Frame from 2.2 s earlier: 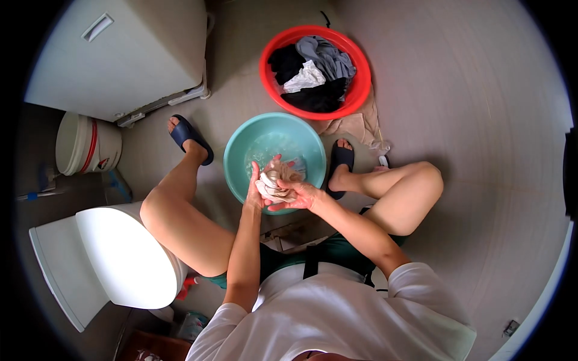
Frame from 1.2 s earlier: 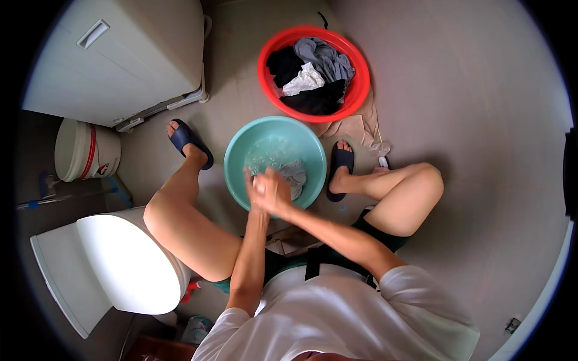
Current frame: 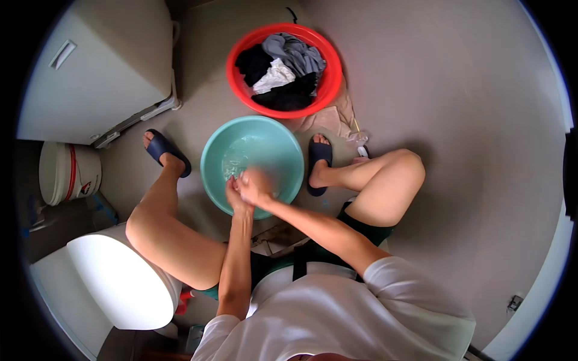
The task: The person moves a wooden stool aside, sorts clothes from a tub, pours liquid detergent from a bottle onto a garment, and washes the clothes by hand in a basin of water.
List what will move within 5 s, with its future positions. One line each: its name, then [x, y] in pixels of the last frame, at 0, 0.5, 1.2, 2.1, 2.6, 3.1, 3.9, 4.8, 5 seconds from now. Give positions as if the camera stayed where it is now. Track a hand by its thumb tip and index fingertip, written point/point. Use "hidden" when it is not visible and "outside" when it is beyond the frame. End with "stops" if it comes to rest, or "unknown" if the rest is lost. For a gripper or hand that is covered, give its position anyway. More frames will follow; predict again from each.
beige garment: [242, 181] [252, 173] [241, 183] [255, 168] [253, 186] [243, 178] [244, 184] [95, 278] [128, 295]
white striped garment: [267, 181] [267, 181] [267, 181] [267, 181] [267, 181] [267, 181] [267, 181] [261, 192] [256, 194]
left hand: [231, 177]/[236, 184] [237, 173]/[233, 168] [230, 172]/[244, 169] [242, 173]/[248, 161] [253, 177]/[255, 156] [245, 140]/[246, 150] [237, 159]/[241, 165] [85, 249]/[84, 249] [104, 261]/[89, 255]
right hand: [243, 174]/[249, 178] [257, 166]/[256, 164] [239, 194]/[244, 185] [264, 145]/[261, 149] [269, 182]/[244, 186] [243, 195]/[250, 191] [252, 196]/[252, 189] [277, 181]/[274, 173] [274, 179]/[268, 169]

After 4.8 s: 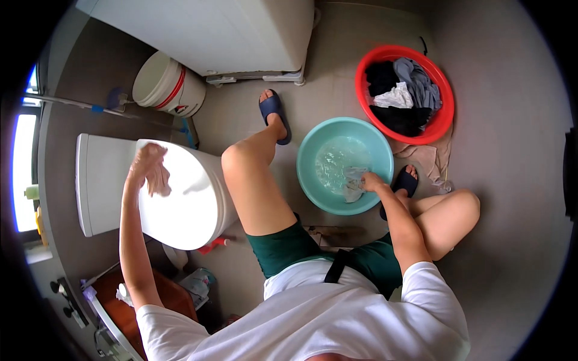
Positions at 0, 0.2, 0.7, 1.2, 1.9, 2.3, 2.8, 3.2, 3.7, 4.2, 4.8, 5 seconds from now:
beige garment: [156, 175] [175, 206] stops
white striped garment: [355, 183] [352, 183] [348, 186] [334, 173] [338, 169] [326, 195] [334, 177] [341, 177] [337, 176] [341, 175] [351, 164] [357, 164]
left hand: [166, 148]/[162, 148] [175, 168]/[162, 156] [342, 166]/[343, 155] [333, 170]/[342, 177] [334, 164]/[342, 159] [345, 180]/[348, 180] [357, 174]/[360, 165] [355, 177]/[361, 159] [351, 183]/[357, 157] [334, 155]/[339, 149] [322, 148]/[321, 138] [314, 145]/[318, 143]
right hand: [361, 188]/[362, 180] [360, 184]/[358, 174] [353, 184]/[358, 183] [339, 185]/[341, 186] [358, 177]/[363, 175] [330, 194]/[329, 190] [350, 205]/[353, 197] [365, 168]/[375, 158] [363, 163]/[363, 165] [383, 146]/[378, 148] [411, 137]/[407, 125] [410, 146]/[401, 130]

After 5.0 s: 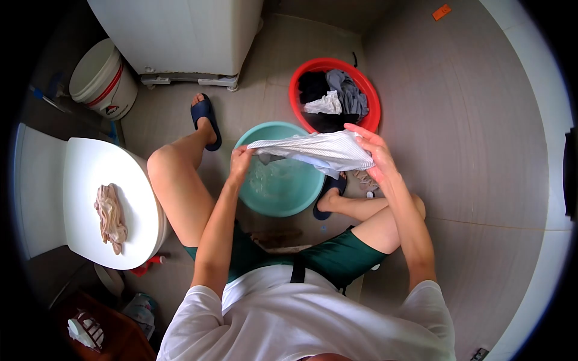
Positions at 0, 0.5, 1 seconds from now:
white striped garment: [314, 152] [288, 154] [292, 158]
left hand: [253, 146]/[255, 144] [263, 141]/[288, 138] [281, 154]/[286, 154]
right hand: [355, 138]/[346, 125] [307, 170]/[309, 143] [312, 170]/[299, 148]

